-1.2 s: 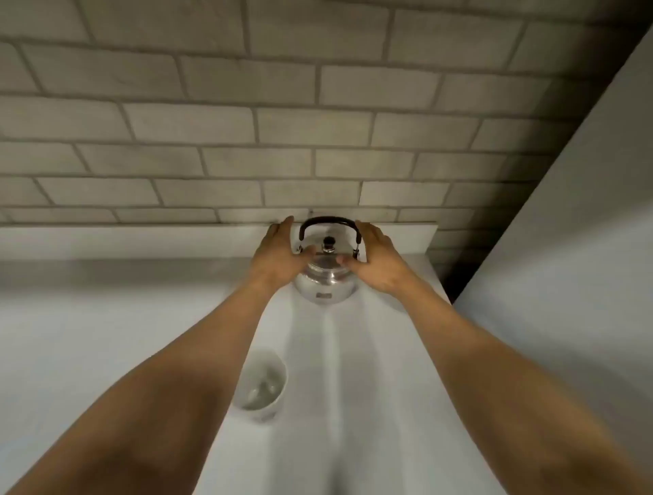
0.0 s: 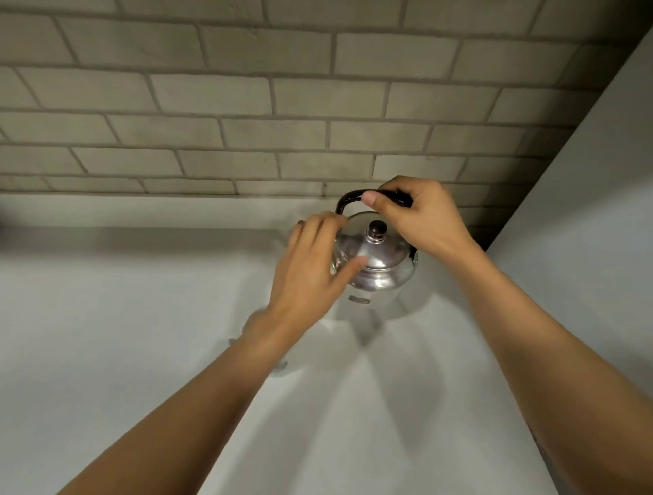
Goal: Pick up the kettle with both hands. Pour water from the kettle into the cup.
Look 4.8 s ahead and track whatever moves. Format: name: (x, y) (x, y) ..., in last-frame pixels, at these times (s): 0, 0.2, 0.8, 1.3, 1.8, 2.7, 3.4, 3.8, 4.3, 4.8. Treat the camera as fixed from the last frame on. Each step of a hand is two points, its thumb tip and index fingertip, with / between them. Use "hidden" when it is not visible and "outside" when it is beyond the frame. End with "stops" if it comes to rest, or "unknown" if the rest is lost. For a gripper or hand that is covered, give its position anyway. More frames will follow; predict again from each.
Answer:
silver kettle with black handle: (372, 257) (379, 290) (377, 338) (377, 331) (383, 321) (395, 308) (394, 301) (393, 298) (390, 291) (394, 292)
left hand: (367, 257)/(347, 224) (379, 320)/(368, 272) (379, 356)/(357, 306) (369, 341)/(343, 296) (367, 331)/(340, 285) (376, 319)/(348, 278) (375, 313)/(346, 271) (373, 309)/(344, 270) (372, 303)/(343, 266) (376, 304)/(348, 267)
right hand: (366, 191)/(372, 200) (367, 220)/(373, 227) (347, 275)/(355, 273) (302, 277)/(306, 268) (281, 279)/(292, 274) (277, 273)/(295, 268) (276, 271)/(303, 266) (272, 270)/(297, 265) (273, 266)/(299, 259) (274, 265)/(301, 255)

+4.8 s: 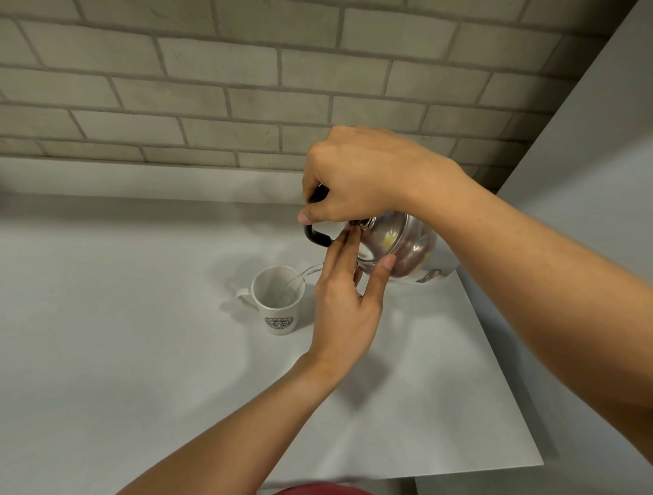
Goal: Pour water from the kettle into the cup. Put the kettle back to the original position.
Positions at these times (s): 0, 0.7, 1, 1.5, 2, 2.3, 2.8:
silver kettle with black handle: (400, 241) (399, 242) (398, 246) (384, 279) (387, 276) (367, 240) (344, 215)
left hand: (383, 252)/(356, 223) (383, 253)/(356, 223) (380, 259)/(354, 226) (371, 282)/(351, 267) (357, 234)/(360, 222) (334, 199)/(337, 194) (318, 184)/(318, 185)
right hand: (295, 214)/(318, 208) (291, 215)/(311, 207) (293, 213)/(317, 208) (368, 213)/(369, 210) (398, 220)/(393, 215) (407, 202)/(398, 190) (375, 186)/(369, 187)

